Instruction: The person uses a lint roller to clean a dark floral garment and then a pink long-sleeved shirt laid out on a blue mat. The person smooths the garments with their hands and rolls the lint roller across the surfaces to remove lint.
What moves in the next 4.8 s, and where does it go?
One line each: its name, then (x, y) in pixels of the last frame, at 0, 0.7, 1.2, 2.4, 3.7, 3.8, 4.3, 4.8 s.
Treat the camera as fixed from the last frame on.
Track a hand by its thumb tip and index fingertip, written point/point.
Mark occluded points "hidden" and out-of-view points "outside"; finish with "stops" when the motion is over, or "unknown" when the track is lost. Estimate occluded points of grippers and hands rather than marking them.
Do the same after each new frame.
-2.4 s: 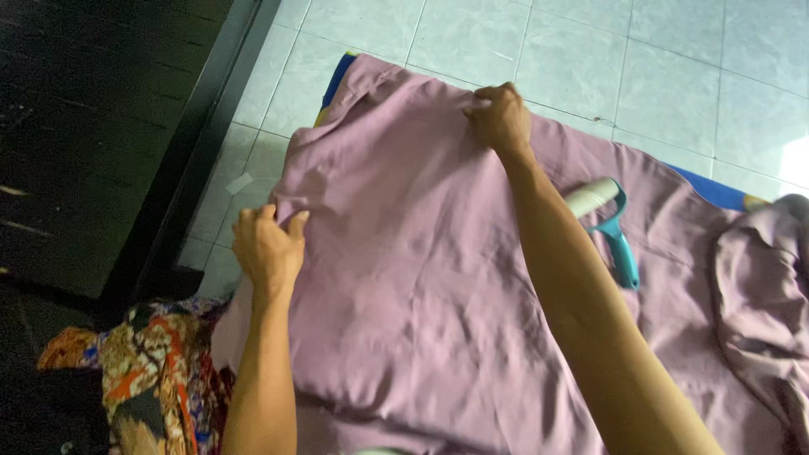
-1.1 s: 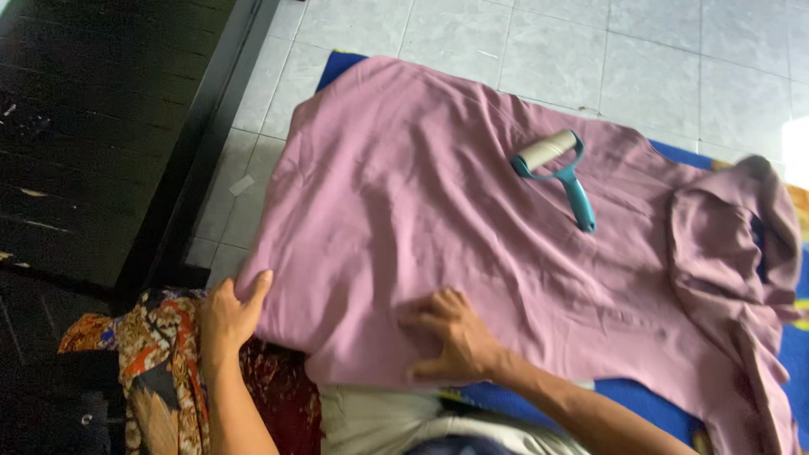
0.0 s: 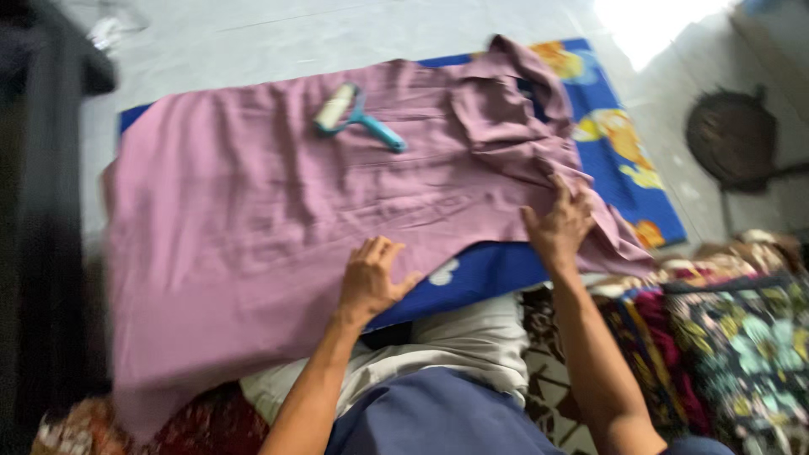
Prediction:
pink long-sleeved shirt: (348, 196) (366, 192) (377, 189) (398, 177) (410, 166) (407, 175) (403, 173) (393, 171)
left hand: (417, 274)/(402, 247) (471, 284)/(463, 277) (460, 247)/(462, 206) (468, 256)/(467, 209) (386, 161)/(376, 149) (386, 161)/(377, 149) (385, 161)/(373, 145) (319, 112)/(318, 96)
right hand: (524, 211)/(557, 177) (654, 229)/(673, 225) (579, 147)/(581, 145) (533, 34)/(534, 34) (546, 14)/outside (543, 49)/(557, 38) (608, 40)/(609, 41) (474, 79)/(469, 61)

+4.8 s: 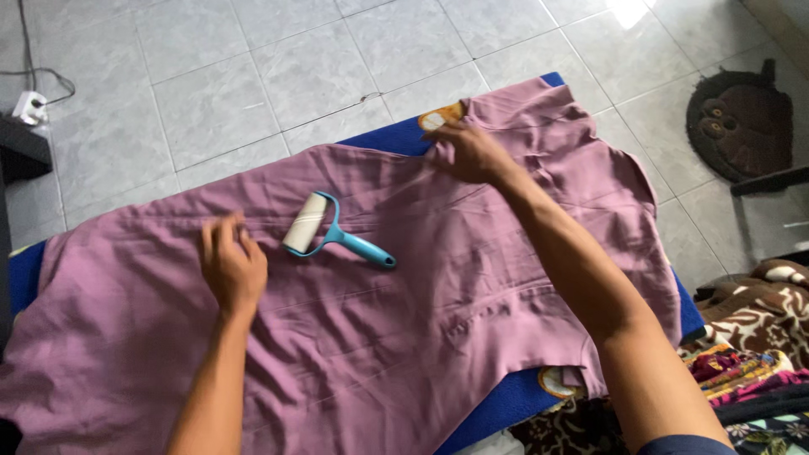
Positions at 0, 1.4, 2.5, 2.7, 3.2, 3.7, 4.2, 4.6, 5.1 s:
pink long-sleeved shirt: (348, 291) (360, 307) (358, 318) (352, 325) (307, 378) (338, 333) (330, 331) (301, 361) (308, 360)
left hand: (245, 235)/(240, 217) (64, 272)/(74, 276) outside (65, 389)/(65, 389) (87, 421)/(81, 420) (96, 369)/(95, 386) (26, 354)/(41, 341) (14, 429)/outside (45, 438)/(49, 436)
right hand: (432, 156)/(423, 135) (356, 145)/(376, 138) (396, 131)/(399, 116) (346, 141)/(341, 120) (189, 328)/(180, 295) (201, 325)/(224, 307) (187, 351)/(212, 329) (132, 377)/(141, 361) (143, 351)/(144, 347)

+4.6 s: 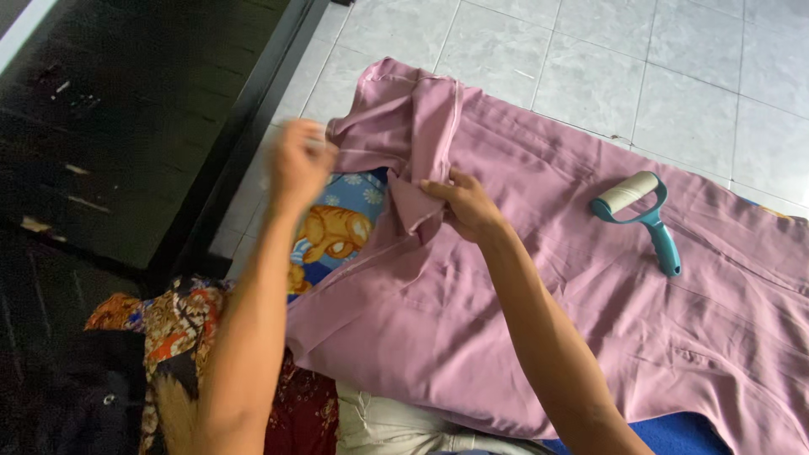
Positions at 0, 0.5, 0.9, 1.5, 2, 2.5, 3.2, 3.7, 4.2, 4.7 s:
pink long-sleeved shirt: (569, 276) (555, 279) (563, 277) (567, 275) (564, 273) (561, 268) (557, 278) (553, 281) (571, 291) (575, 284)
left hand: (321, 146)/(319, 130) (308, 169)/(312, 170) (295, 145)/(291, 149) (347, 95)/(333, 99) (321, 151)/(303, 168) (309, 133)/(288, 128) (249, 213)/(250, 232) (304, 222)/(276, 222) (298, 185)/(287, 179) (430, 107)/(417, 87)
right hand: (427, 182)/(423, 175) (439, 171)/(436, 168) (424, 143)/(419, 134) (446, 184)/(443, 174) (441, 175)/(440, 164) (341, 202)/(334, 160) (378, 317)/(400, 262) (417, 362)/(421, 319) (467, 229)/(470, 209) (443, 152)/(470, 113)

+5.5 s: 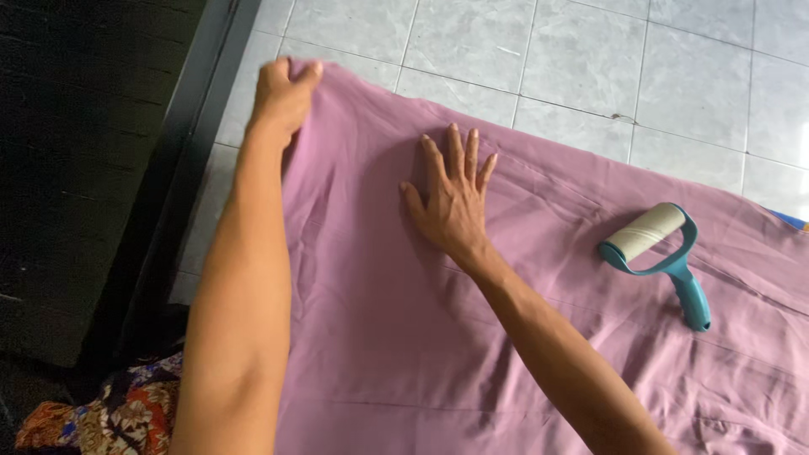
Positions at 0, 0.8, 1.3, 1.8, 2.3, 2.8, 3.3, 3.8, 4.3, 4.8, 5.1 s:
pink long-sleeved shirt: (582, 329) (567, 326) (575, 355) (580, 337) (580, 348) (594, 364) (588, 376) (585, 381) (583, 376) (571, 373) (572, 399)
left hand: (319, 68)/(307, 83) (297, 195)/(264, 170) outside outside outside (287, 356)/(208, 372) (239, 383)/(229, 397) (197, 390)/(187, 401) (228, 403)/(209, 400) (249, 333)/(230, 298) (329, 414)/(335, 395)
right hand: (405, 189)/(429, 138) (437, 268)/(449, 219) outside/(721, 454) outside outside outside/(586, 415) (463, 454)/(473, 395) outside/(428, 405) (438, 419)/(449, 364) (369, 322)/(382, 268) (370, 325)/(380, 272)

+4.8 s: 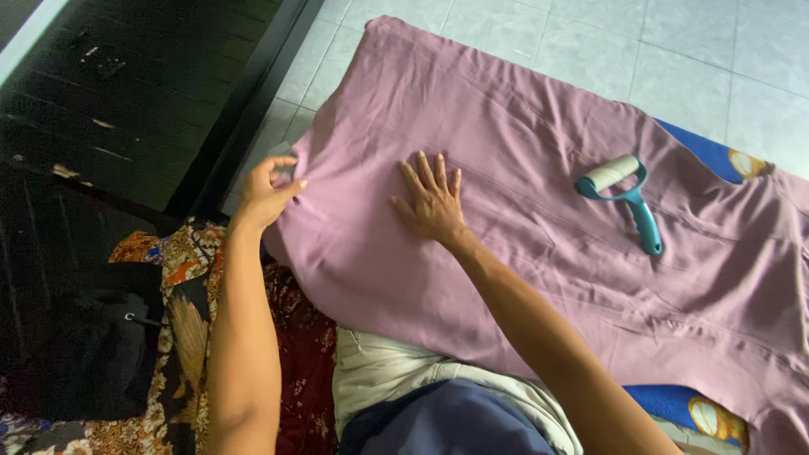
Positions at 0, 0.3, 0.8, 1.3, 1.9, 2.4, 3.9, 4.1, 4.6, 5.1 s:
pink long-sleeved shirt: (550, 243) (546, 236) (550, 238) (555, 234) (552, 233) (550, 235) (546, 218) (544, 213) (549, 222) (544, 222)
left hand: (304, 185)/(292, 163) (364, 215)/(371, 194) (363, 176)/(329, 169) (277, 177)/(269, 176) (275, 220)/(268, 230) (272, 258)/(269, 257) (333, 104)/(337, 126) (341, 87)/(339, 94) (320, 104)/(305, 96) (343, 115)/(323, 96)
right hand: (392, 199)/(406, 159) (392, 207)/(404, 166) (407, 185)/(406, 172) (394, 193)/(397, 172) (388, 194)/(397, 157) (366, 216)/(366, 206) (353, 197)/(353, 185) (357, 195)/(359, 184) (353, 199)/(354, 183) (398, 159)/(400, 131)

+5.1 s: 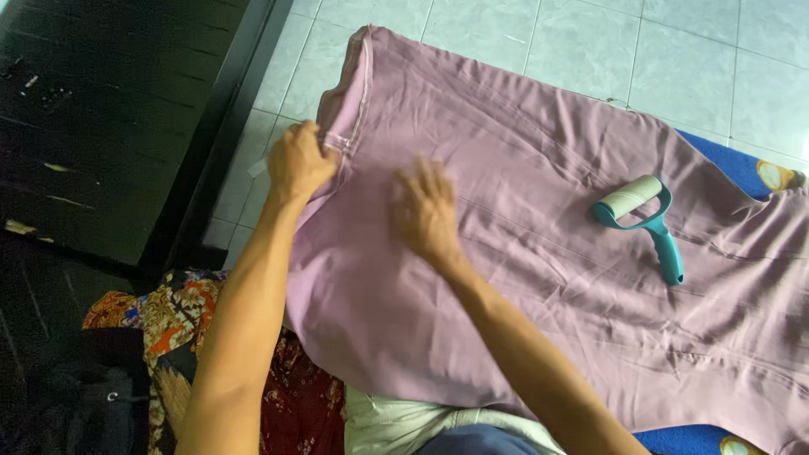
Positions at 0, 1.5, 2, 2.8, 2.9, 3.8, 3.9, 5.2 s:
pink long-sleeved shirt: (562, 272) (572, 278) (571, 270) (622, 282) (624, 281) (592, 252) (593, 252) (599, 261)
left hand: (333, 151)/(309, 129) (456, 189)/(440, 149) (647, 439)/(663, 391) (645, 361)/(669, 321) (639, 364)/(667, 320) (668, 387)/(710, 340) (667, 389)/(709, 342) (676, 410)/(684, 410)
right hand: (398, 201)/(399, 172) (572, 283)/(588, 260) outside outside (767, 225)/(784, 209) outside outside outside

